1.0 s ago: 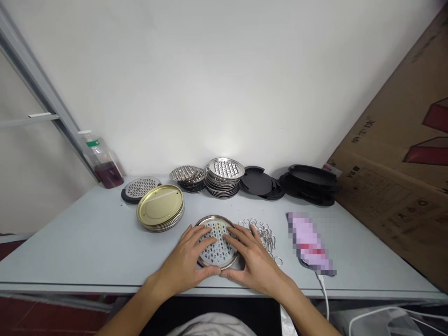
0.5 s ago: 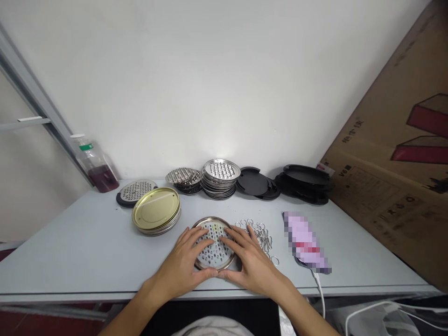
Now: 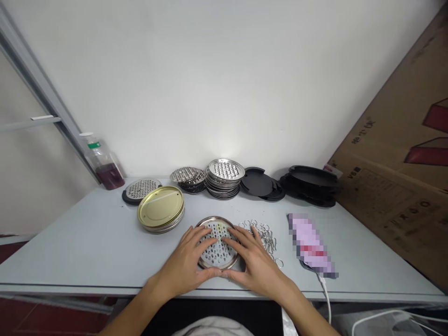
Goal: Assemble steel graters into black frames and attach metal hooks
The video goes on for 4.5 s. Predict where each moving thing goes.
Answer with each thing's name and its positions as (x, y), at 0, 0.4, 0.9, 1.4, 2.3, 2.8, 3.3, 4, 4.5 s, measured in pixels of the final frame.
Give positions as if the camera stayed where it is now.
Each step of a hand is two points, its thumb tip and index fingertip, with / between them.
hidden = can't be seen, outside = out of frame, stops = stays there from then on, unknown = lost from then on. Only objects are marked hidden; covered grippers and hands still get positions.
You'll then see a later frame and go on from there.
perforated steel grater lid: (226, 169) (226, 169) (226, 169) (226, 169) (227, 169) (228, 168) (229, 162) (225, 230) (215, 241)
left hand: (218, 272)/(219, 239) (210, 258)/(210, 225) (208, 252)/(211, 230) (207, 251)/(212, 235) (220, 177)/(220, 173) (220, 177)/(218, 176) (218, 173)/(215, 172) (196, 231)/(197, 236) (193, 233)/(187, 249)
right hand: (224, 275)/(222, 238) (225, 274)/(223, 236) (225, 274)/(222, 238) (225, 275)/(222, 237) (226, 275)/(224, 234) (226, 275)/(225, 234) (229, 265)/(232, 225) (246, 234)/(254, 213) (229, 276)/(233, 223)

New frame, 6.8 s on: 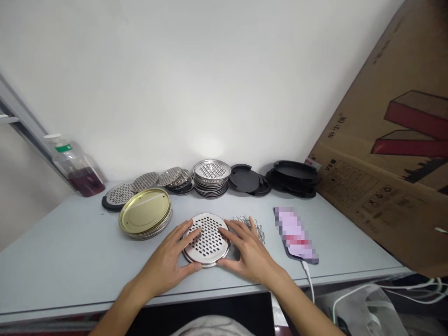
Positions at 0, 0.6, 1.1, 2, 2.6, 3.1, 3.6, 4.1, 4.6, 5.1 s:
perforated steel grater lid: (207, 237) (205, 239) (212, 261) (212, 261) (212, 261) (212, 261) (212, 261) (221, 245) (250, 213) (213, 232)
round black plastic frame: (244, 178) (244, 178) (244, 178) (250, 178) (204, 231) (203, 232) (202, 229) (201, 229) (199, 235) (191, 244)
left hand: (196, 262)/(201, 232) (195, 263)/(201, 234) (194, 263)/(199, 236) (193, 263)/(198, 236) (193, 263)/(194, 231) (192, 257)/(191, 238) (191, 253)/(187, 239) (191, 254)/(186, 242) (191, 261)/(185, 248) (194, 270)/(197, 235)
right hand: (219, 264)/(218, 229) (227, 245)/(225, 228) (249, 191)/(246, 189) (258, 183)/(256, 183) (219, 235)/(227, 249) (228, 244)/(229, 221) (229, 223)/(225, 216) (226, 222)/(228, 228) (268, 201)/(264, 201) (231, 219)/(230, 212)

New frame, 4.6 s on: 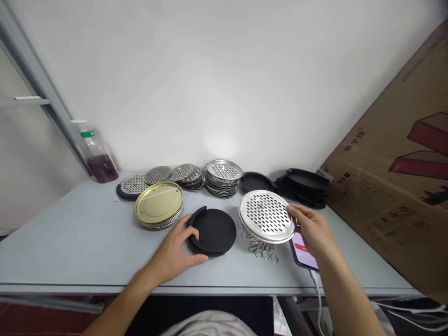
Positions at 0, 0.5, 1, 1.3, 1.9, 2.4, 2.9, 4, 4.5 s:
perforated steel grater lid: (267, 216) (227, 230) (225, 231) (222, 230) (218, 233) (219, 228) hidden hidden hidden
round black plastic frame: (211, 231) (203, 239) (203, 239) (203, 241) (208, 244) (217, 243) (213, 232) (216, 242) (219, 245)
left hand: (203, 256)/(197, 242) (205, 265)/(210, 231) (206, 266)/(210, 230) (205, 265)/(209, 230) (205, 265)/(208, 229) (207, 257)/(204, 227) (194, 235)/(191, 219) (208, 266)/(206, 231) (218, 268)/(209, 237)
right hand: (283, 206)/(277, 206) (243, 220)/(241, 213) (236, 232)/(235, 220) (234, 248)/(234, 219) (233, 257)/(230, 221) (237, 244)/(234, 216) (237, 233)/(236, 213) (259, 224)/(255, 216) (254, 225)/(248, 226)

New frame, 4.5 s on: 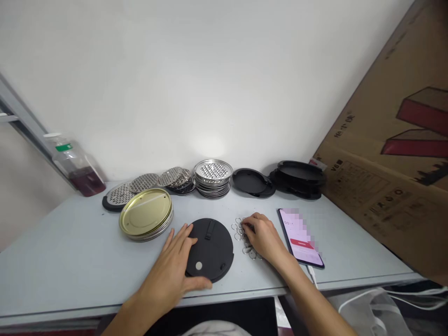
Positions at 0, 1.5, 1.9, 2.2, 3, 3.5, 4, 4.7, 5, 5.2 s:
small metal hook: hidden (210, 208) (207, 219) (206, 213) (208, 210) (209, 210) (211, 212) (207, 214) (208, 218) (207, 219)
left hand: (208, 274)/(200, 241) (209, 210)/(211, 206) (208, 216)/(209, 219) (206, 211)/(206, 215) (205, 211)/(208, 213) (206, 212)/(208, 210) (208, 215)/(212, 211) (205, 213)/(207, 212) (204, 217)/(210, 217) (205, 218)/(210, 217)
right hand: (247, 225)/(241, 226) (213, 205)/(215, 212) (212, 212)/(209, 217) (210, 217)/(202, 210) (212, 213)/(206, 211) (212, 213)/(209, 217) (212, 213)/(206, 217) (210, 213)/(207, 212) (209, 219)/(213, 230) (208, 219)/(215, 230)

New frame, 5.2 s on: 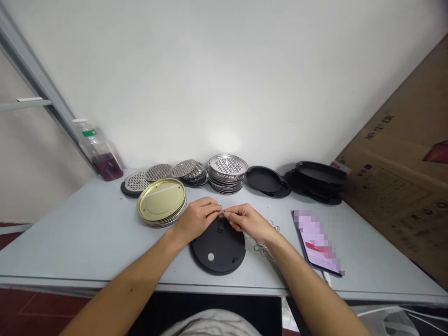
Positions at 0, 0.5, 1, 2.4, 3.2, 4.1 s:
small metal hook: (222, 213) (224, 206) (221, 208) (226, 206) (232, 205) (231, 204)
left hand: (219, 211)/(225, 211) (222, 208)/(225, 207) (222, 213)/(224, 205) (225, 209)/(226, 206) (229, 236)/(232, 214) (221, 205)/(223, 196)
right hand: (224, 213)/(229, 224) (228, 206)/(227, 217) (227, 208)/(223, 218) (220, 218)/(221, 202) (233, 200)/(236, 202) (233, 205)/(232, 203)

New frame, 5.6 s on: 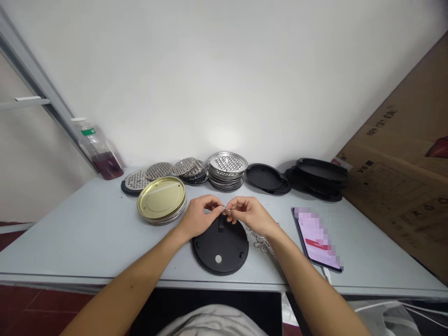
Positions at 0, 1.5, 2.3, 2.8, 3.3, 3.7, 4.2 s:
left hand: (222, 206)/(224, 209) (218, 211)/(223, 211) (216, 216)/(223, 212) (224, 231)/(223, 213) stops
right hand: (230, 213)/(227, 211) (232, 215)/(224, 213) (231, 217)/(220, 215) (230, 218)/(219, 217) (228, 219)/(220, 219) (230, 219)/(221, 219) (231, 217)/(223, 213)

